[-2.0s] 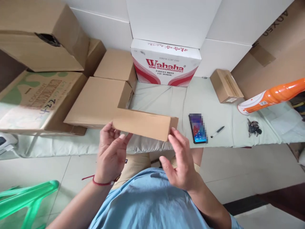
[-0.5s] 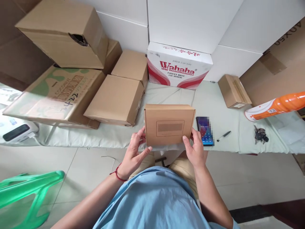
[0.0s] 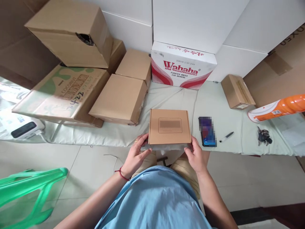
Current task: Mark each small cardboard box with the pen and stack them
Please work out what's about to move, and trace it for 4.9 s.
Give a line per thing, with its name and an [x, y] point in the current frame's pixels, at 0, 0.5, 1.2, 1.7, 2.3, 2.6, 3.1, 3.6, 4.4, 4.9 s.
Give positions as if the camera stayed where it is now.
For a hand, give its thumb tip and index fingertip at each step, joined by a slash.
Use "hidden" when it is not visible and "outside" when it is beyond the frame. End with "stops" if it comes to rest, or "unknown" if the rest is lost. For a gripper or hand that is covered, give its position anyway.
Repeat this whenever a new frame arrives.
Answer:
flat printed cardboard box: [170, 127] [170, 128] [172, 133] [174, 147] [168, 131] [174, 123] [174, 123] [177, 122] stops
black and white pen: [227, 137] [227, 137] [227, 137] [227, 137] [227, 137] [222, 136] [224, 122] [181, 123] [178, 128] [179, 130]
left hand: [152, 147]/[152, 134] [152, 149]/[151, 133] [146, 152]/[147, 134] [146, 152]/[148, 135] [154, 150]/[150, 131] [166, 141]/[162, 122] [164, 137]/[160, 119] [168, 140]/[162, 120] stops
right hand: [186, 145]/[187, 134] [190, 145]/[191, 134] [196, 144]/[199, 131] [200, 142]/[200, 138] [233, 141]/[229, 133] [224, 139]/[222, 137] [228, 121]/[232, 122] [174, 123]/[173, 122] [172, 127]/[171, 130] [172, 130]/[171, 133]

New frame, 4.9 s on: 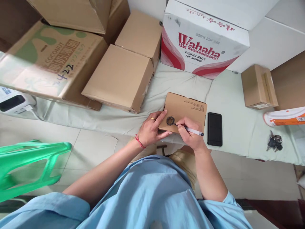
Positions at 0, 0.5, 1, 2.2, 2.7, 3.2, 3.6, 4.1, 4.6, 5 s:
black and white pen: [190, 130] [187, 126] [182, 126] [180, 126] [178, 127] [179, 128] [180, 128] [181, 129] [185, 130] [187, 130]
right hand: [179, 124]/[176, 128] [179, 120]/[177, 123] [178, 120]/[176, 122] [176, 120]/[173, 121] [172, 121]/[170, 122] [172, 123]/[169, 124] [172, 123]/[170, 125] [173, 124]/[171, 128] [177, 124]/[174, 128] [177, 124]/[174, 129]

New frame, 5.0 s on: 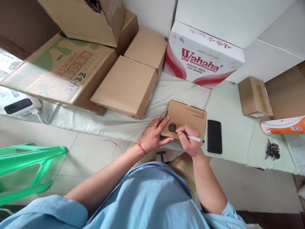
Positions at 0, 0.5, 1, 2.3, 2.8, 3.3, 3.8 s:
black and white pen: [190, 137] [192, 139] [226, 152] [231, 127] stops
black smartphone: [214, 137] [214, 137] [214, 137] [216, 136] [211, 147] [177, 139] [197, 140]
right hand: [179, 130]/[176, 135] [184, 129]/[180, 129] [222, 145]/[224, 139] [207, 138]/[220, 139] [200, 149]/[216, 146] [166, 146]/[185, 138] [184, 146]/[205, 141]

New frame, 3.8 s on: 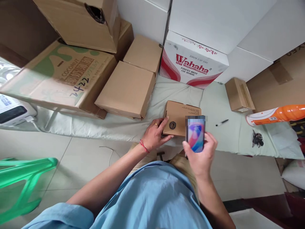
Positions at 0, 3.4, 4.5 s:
black smartphone: [196, 134] [209, 132] [209, 132]
narrow taped cardboard box: [239, 95] [248, 98] [178, 133]
left hand: [171, 135]/[169, 117] [152, 124]/[153, 125] [155, 137]/[149, 126]
right hand: [185, 141]/[203, 134] [246, 109]/[247, 108] [201, 152]/[204, 137]

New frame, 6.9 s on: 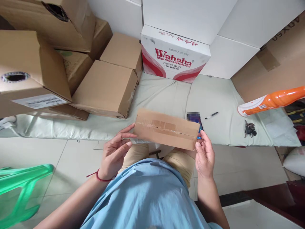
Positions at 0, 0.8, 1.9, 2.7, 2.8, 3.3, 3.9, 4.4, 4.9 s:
black and white pen: [212, 115] [212, 115] [212, 115] [224, 106] [227, 104] [180, 96] stops
left hand: [132, 141]/[136, 137] [132, 143]/[132, 133] [163, 127]/[158, 116] [182, 136]/[185, 129] [182, 136]/[186, 127] [179, 133]/[184, 124] stops
right hand: [197, 143]/[200, 132] [191, 141]/[192, 135] [204, 136]/[201, 135] unknown

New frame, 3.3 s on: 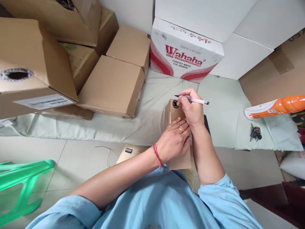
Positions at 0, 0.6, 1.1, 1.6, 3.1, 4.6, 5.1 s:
right hand: [179, 96]/[181, 96] [179, 100]/[180, 103] [178, 99]/[180, 104] [178, 101]/[180, 105] [183, 101]/[185, 107] [180, 100]/[180, 103] [180, 99]/[180, 102]

